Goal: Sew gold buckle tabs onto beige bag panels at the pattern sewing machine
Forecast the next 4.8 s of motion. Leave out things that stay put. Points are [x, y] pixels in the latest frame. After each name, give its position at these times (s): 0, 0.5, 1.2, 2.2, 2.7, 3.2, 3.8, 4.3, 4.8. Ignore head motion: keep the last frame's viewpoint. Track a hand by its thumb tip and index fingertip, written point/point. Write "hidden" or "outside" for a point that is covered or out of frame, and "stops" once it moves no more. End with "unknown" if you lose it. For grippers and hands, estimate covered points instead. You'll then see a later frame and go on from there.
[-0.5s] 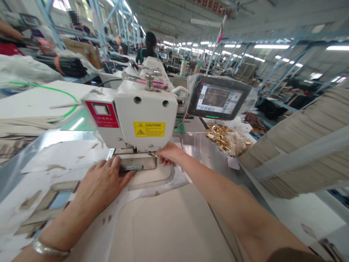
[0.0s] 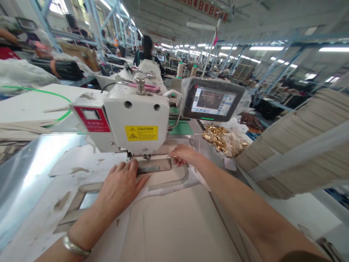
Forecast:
beige bag panel: [159, 176] [174, 173] [191, 165] outside hidden hidden hidden hidden hidden
beige bag panel: [177, 226] [177, 226] [177, 226] [211, 246] [215, 228] [197, 169] [174, 168] stops
beige strap tab: [153, 157] [167, 157] [172, 156] outside hidden hidden hidden hidden hidden
gold buckle: [171, 156] [184, 156] [193, 149] outside hidden hidden hidden hidden hidden
left hand: [146, 174]/[138, 166] [157, 175]/[155, 174] [190, 204]/[189, 195] [189, 207]/[199, 207] [194, 205]/[192, 189] [190, 215]/[191, 200] [180, 209]/[169, 184] [181, 206]/[173, 182] [180, 206]/[171, 184]
right hand: [170, 157]/[172, 158] [183, 156]/[185, 157] [191, 152]/[193, 152] outside [232, 187]/[233, 190] [214, 155]/[213, 156] [190, 152]/[188, 151] [201, 198]/[193, 180] [200, 194]/[194, 182]

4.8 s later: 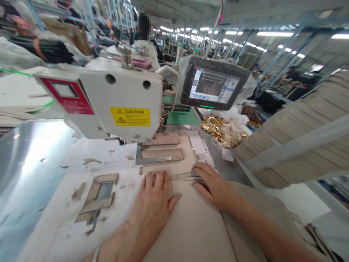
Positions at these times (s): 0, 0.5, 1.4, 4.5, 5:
beige bag panel: [168, 158] [168, 157] [168, 159] [182, 165] [182, 165]
gold buckle: hidden hidden hidden [193, 160] [178, 160]
right hand: [196, 184]/[190, 171] [195, 183]/[189, 171] [187, 151]/[187, 143] [191, 154]/[188, 157] [176, 165]/[174, 167]

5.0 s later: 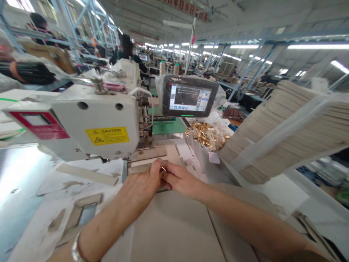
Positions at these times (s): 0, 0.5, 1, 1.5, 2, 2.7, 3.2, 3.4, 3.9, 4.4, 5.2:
beige bag panel: [161, 159] [161, 159] [161, 159] [161, 159] [161, 159] [161, 159] [161, 159] [161, 159] [161, 159] [161, 159] [159, 176]
beige strap tab: [141, 168] [142, 168] [149, 157] [149, 159] [156, 160] [157, 159] [158, 159] [158, 158] [158, 159] [147, 161] [150, 160]
gold buckle: [163, 170] [167, 171] [170, 156] [163, 155] [168, 155] [169, 156] [169, 156] [169, 156] stops
left hand: [158, 175]/[159, 164] [160, 177]/[161, 171] [162, 173]/[162, 159] [161, 175]/[155, 158] [160, 174]/[155, 159] [160, 174]/[156, 158] [160, 174]/[156, 159] [160, 174]/[156, 159] [160, 175]/[155, 158] [167, 172]/[168, 160] [151, 178]/[143, 165]
right hand: [162, 176]/[160, 178] [168, 170]/[166, 176] [165, 160]/[168, 162] [161, 156]/[164, 159] [166, 158]/[170, 159] [164, 156]/[169, 153] [165, 157]/[169, 153] [165, 156]/[169, 153] [165, 157]/[169, 155] [167, 158]/[170, 158] [170, 158]/[171, 158]

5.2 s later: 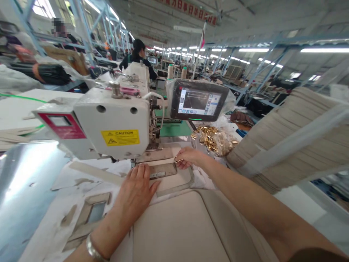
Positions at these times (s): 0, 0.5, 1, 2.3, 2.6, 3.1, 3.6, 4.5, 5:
beige bag panel: [166, 179] [157, 182] [138, 185] [163, 174] [161, 171] [201, 155] hidden hidden hidden
stack of beige bag panels: [183, 228] [183, 228] [183, 228] [183, 228] [183, 228] [183, 228] [217, 246] [215, 247] [210, 249]
beige strap tab: [156, 162] [148, 164] [128, 167] [155, 160] [155, 159] [194, 154] hidden hidden hidden
gold buckle: [177, 161] [168, 162] [151, 164] [176, 157] [176, 156] [217, 144] hidden hidden hidden
left hand: [157, 180]/[150, 166] [145, 181]/[139, 171] [123, 184]/[115, 178] [149, 181]/[150, 177] [171, 212]/[169, 201] [170, 214]/[173, 213] [163, 220]/[171, 228] [165, 218]/[170, 220] [174, 220]/[176, 210]
right hand: [175, 161]/[177, 161] [166, 162]/[172, 161] [149, 166]/[153, 166] [174, 157]/[178, 158] [174, 157]/[178, 158] [211, 148]/[212, 149] [312, 218]/[313, 210] [274, 229]/[266, 219] [318, 226]/[291, 210]

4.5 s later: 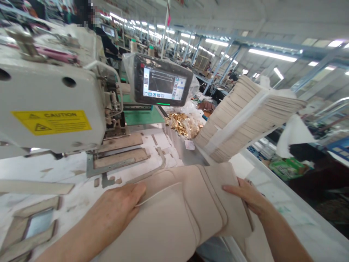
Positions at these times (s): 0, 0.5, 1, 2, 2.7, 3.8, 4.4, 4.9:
beige bag panel: hidden [238, 180] [177, 218] [133, 237] [138, 235] [179, 195] [137, 157] [136, 158]
stack of beige bag panels: [183, 211] [181, 215] [167, 238] [134, 244] [136, 250] [131, 227] stops
left hand: [137, 203]/[142, 203] [146, 202]/[148, 193] [142, 204]/[149, 189] unknown
right hand: [225, 185]/[221, 180] [248, 176]/[236, 170] [202, 199]/[197, 188] [175, 212]/[174, 182] [170, 228]/[170, 191] [189, 169]/[184, 164] [147, 137]/[145, 137] [145, 138]/[142, 139]

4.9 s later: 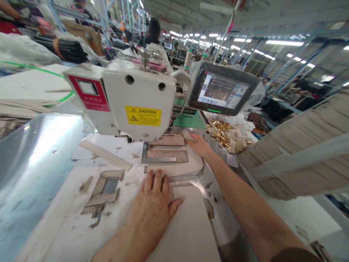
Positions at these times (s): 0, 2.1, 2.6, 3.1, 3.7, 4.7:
beige bag panel: [174, 157] [175, 160] [187, 168] stops
beige strap tab: [106, 155] [106, 155] [119, 157] [121, 162] [182, 155] [154, 161]
gold buckle: hidden hidden hidden hidden [194, 160] [184, 156]
left hand: [177, 198]/[167, 176] [164, 186]/[159, 186] [101, 152]/[107, 156] [106, 161]/[108, 163] [174, 157]/[168, 160] [177, 160]/[179, 158]
right hand: [186, 141]/[183, 140] [191, 149]/[190, 141] [209, 142]/[204, 139] [217, 134]/[214, 134] [190, 154]/[190, 153] [184, 159]/[182, 162]

